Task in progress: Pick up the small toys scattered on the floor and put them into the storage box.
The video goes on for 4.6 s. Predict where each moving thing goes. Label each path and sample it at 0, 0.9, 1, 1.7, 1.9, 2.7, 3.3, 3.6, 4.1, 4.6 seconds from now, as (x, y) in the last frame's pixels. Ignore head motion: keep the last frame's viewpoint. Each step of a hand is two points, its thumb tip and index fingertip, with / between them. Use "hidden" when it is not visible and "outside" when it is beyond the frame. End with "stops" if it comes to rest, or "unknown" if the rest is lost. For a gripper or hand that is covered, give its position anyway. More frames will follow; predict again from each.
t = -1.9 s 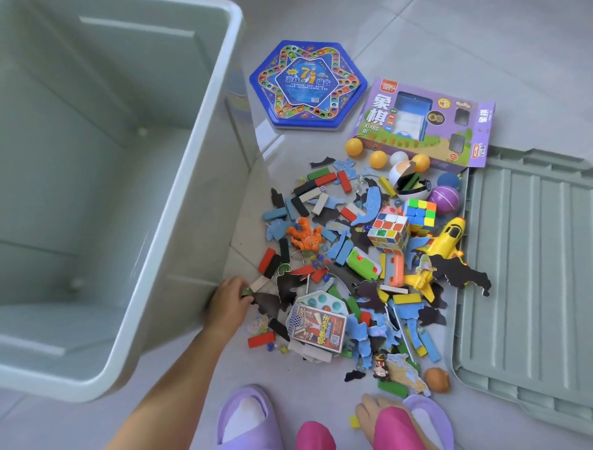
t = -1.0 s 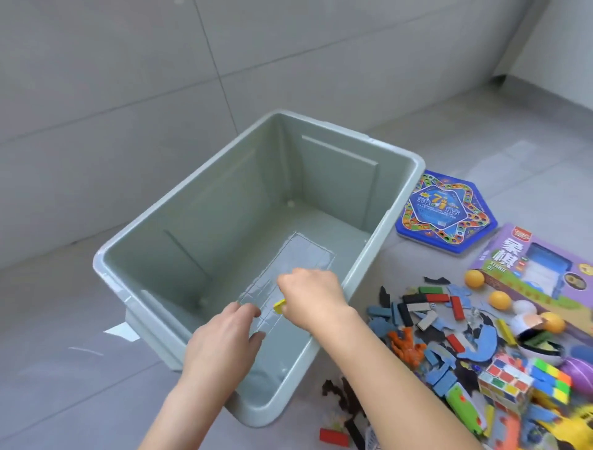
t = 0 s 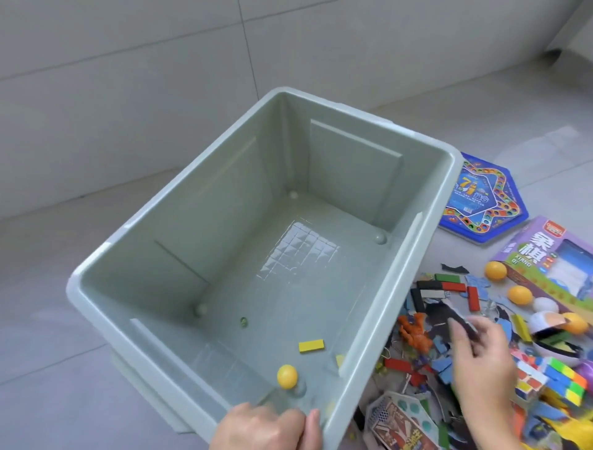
green plastic storage box: (269, 269) (265, 277) (265, 277) (265, 277) (265, 277) (280, 260) (291, 229) (295, 235) stops
dark jagged puzzle piece: (458, 318) (342, 321) stops
small printed card box: (402, 429) (397, 433) (411, 436) (295, 291) (289, 317) (297, 284) stops
white-edged Rubik's cube: (526, 380) (526, 380) (526, 380) (526, 380) (526, 380) (476, 257) (396, 238) stops
orange action figure: (415, 332) (415, 332) (415, 332) (415, 332) (415, 332) (415, 332) (415, 332) (415, 332) (409, 329) (462, 319)
red wooden block: (340, 412) (340, 412) (340, 412) (340, 412) (340, 412) (340, 412) (340, 412) (340, 412) (342, 416) (431, 420)
left hand: (308, 390)/(273, 439) (305, 404)/(297, 428) (306, 401)/(306, 417) (291, 279)/(297, 259) (281, 298)/(290, 287) (365, 385)/(378, 311) (344, 355)/(370, 296) (351, 360)/(375, 308) (331, 437)/(332, 429) (385, 381)/(359, 410)
right hand: (447, 316)/(454, 316) outside/(409, 447) outside/(415, 410) (415, 381)/(448, 344) (455, 337)/(437, 310) (462, 277)/(512, 241) (453, 255)/(470, 228) (460, 400)/(483, 370) (410, 343)/(408, 317) (455, 330)/(487, 310)

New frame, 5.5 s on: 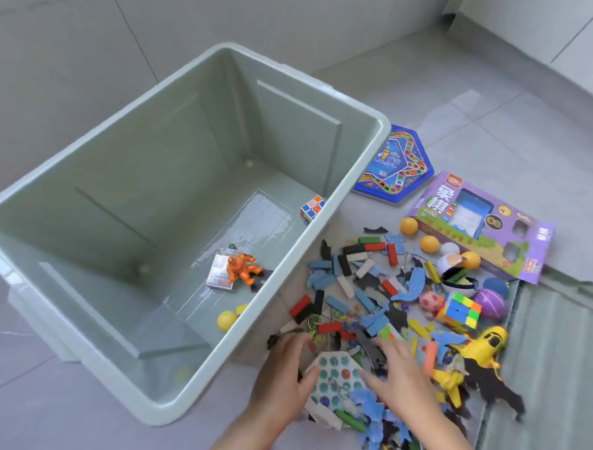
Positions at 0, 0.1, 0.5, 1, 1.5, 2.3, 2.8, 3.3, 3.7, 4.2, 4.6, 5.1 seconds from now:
white wooden block: (327, 416) (327, 416) (325, 411) (322, 405) (319, 398) (251, 296) (251, 296) (251, 296) (251, 296) (251, 296) (251, 296) hidden
keychain toy with small pieces: (352, 408) (356, 399) (355, 400) (340, 390) (362, 359) (265, 258) stops
blue glass marble: (280, 405) (280, 405) (280, 405) (280, 405) (280, 405) (280, 405) (280, 405) (290, 405) (301, 405) (321, 405) (183, 304) (227, 304)
blue puzzle piece: hidden hidden hidden hidden hidden hidden (362, 417) (362, 417) (363, 420) (347, 385) (226, 254) hidden
left hand: (322, 363)/(318, 333) (321, 397)/(307, 350) (330, 400)/(309, 366) (322, 393)/(302, 382) (338, 434)/(327, 432) (221, 221)/(214, 224) unknown
right hand: (357, 363)/(371, 333) (338, 396)/(360, 350) (328, 437)/(349, 366) outside/(328, 397) (341, 365)/(342, 356) (219, 238)/(217, 202) unknown

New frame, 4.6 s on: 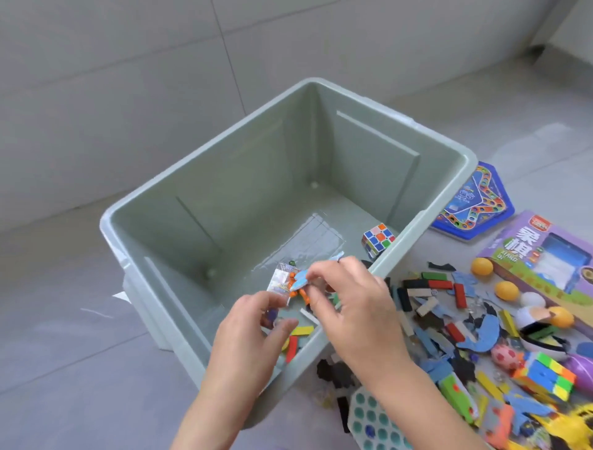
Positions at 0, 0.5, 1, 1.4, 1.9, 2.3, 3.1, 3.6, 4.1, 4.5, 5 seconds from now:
blue glass marble: (271, 315) (324, 260) stops
small figurine and green block: hidden outside outside outside outside outside outside outside outside (403, 381) (301, 322)
small black puzzle piece: outside outside outside outside outside outside outside outside (375, 425) (351, 352) hidden
left hand: (294, 315)/(291, 305) outside/(412, 432) outside outside outside outside outside outside outside (344, 356)/(347, 355) (257, 287)/(254, 272)
right hand: (309, 286)/(307, 279) (442, 434)/(448, 411) outside outside outside outside outside outside outside (390, 346)/(400, 343) (344, 258)/(347, 231)

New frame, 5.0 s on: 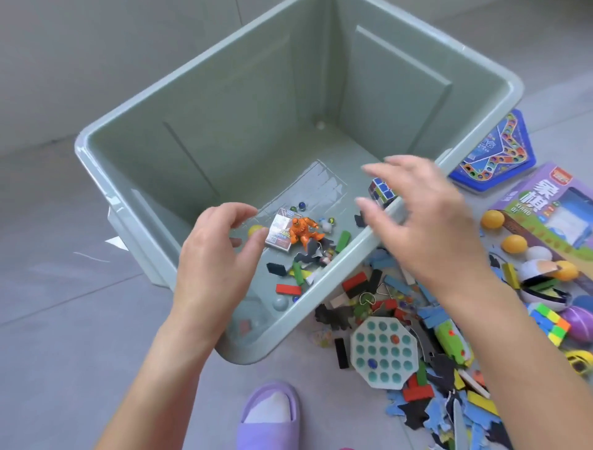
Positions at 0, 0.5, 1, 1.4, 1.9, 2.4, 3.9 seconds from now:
octagonal marble board: (384, 353) (380, 350) (391, 354) (453, 326) (296, 216) (284, 253) (284, 253)
white and black blocks: hidden hidden hidden hidden (353, 352) (353, 352) (427, 369)
black-backed puzzle piece: hidden hidden hidden hidden (401, 354) (401, 354) (438, 290)
left hand: (261, 224)/(257, 208) (377, 361)/(369, 341) (362, 346)/(359, 340) (421, 358)/(413, 307) (261, 212)/(271, 207) (298, 201)/(292, 177) (455, 388)/(451, 384)
right hand: (363, 193)/(367, 162) (374, 350)/(401, 322) (402, 348)/(426, 328) (499, 351)/(465, 288) (405, 292)/(406, 258) (427, 322)/(439, 310) (432, 301)/(435, 299)

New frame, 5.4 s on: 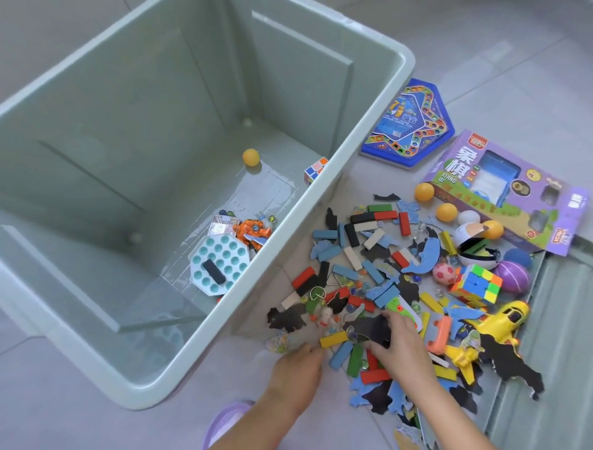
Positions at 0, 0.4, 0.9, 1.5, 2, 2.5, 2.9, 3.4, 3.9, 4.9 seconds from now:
large black puzzle piece: (371, 329) (362, 252) (255, 249) (255, 249) (255, 249) (255, 249) (255, 249) (255, 249) (255, 249) hidden
clear green marble: hidden (284, 333) (217, 285) hidden hidden hidden hidden hidden hidden hidden
yellow and blue blocks: (337, 347) (337, 347) (337, 347) (337, 347) (338, 344) (327, 349) (308, 358) (182, 291) hidden hidden
green wooden block: (356, 360) (356, 360) (356, 360) (356, 357) (350, 355) (349, 347) (336, 313) (227, 271) stops
clear green marble: hidden hidden hidden hidden hidden hidden hidden (312, 363) (335, 349) (352, 339)
left hand: (319, 362)/(317, 357) (292, 340)/(287, 330) (194, 262)/(190, 239) (295, 327)/(299, 318) (340, 392)/(337, 359) (336, 389)/(330, 353) (309, 352)/(329, 350) (218, 295)/(207, 267) (321, 370)/(319, 359) (329, 321)/(325, 314)
right hand: (363, 338)/(380, 308) (335, 269)/(370, 244) (299, 212)/(265, 200) (348, 362)/(359, 342) (344, 368)/(353, 339) (345, 352)/(353, 332) (325, 335)/(330, 306) (340, 240)/(332, 226) (357, 394)/(357, 373) (347, 342)/(349, 328)

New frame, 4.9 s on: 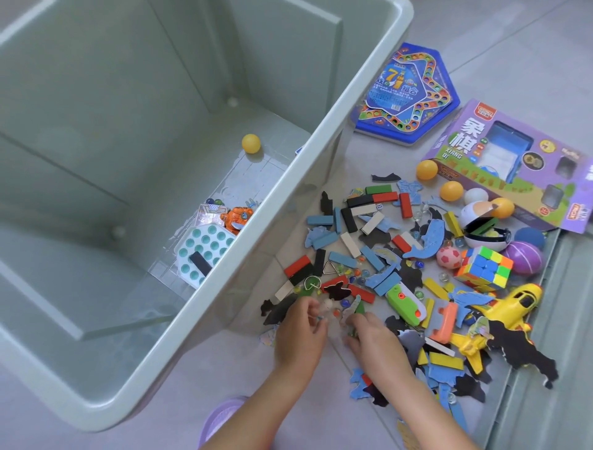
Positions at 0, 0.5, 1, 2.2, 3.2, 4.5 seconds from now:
clear blue marble: hidden (315, 347) (145, 252) (189, 300) (189, 300) hidden
clear green marble: (351, 330) (352, 354) (134, 219) hidden hidden hidden
left hand: (325, 312)/(321, 305) (317, 344)/(312, 336) (141, 264)/(85, 230) (309, 313)/(318, 302) (304, 320)/(304, 325) (254, 302)/(254, 254)
right hand: (346, 333)/(348, 318) (341, 354)/(341, 349) (122, 253)/(142, 244) (340, 308)/(344, 296) (339, 292)/(345, 279) (480, 250)/(500, 241)

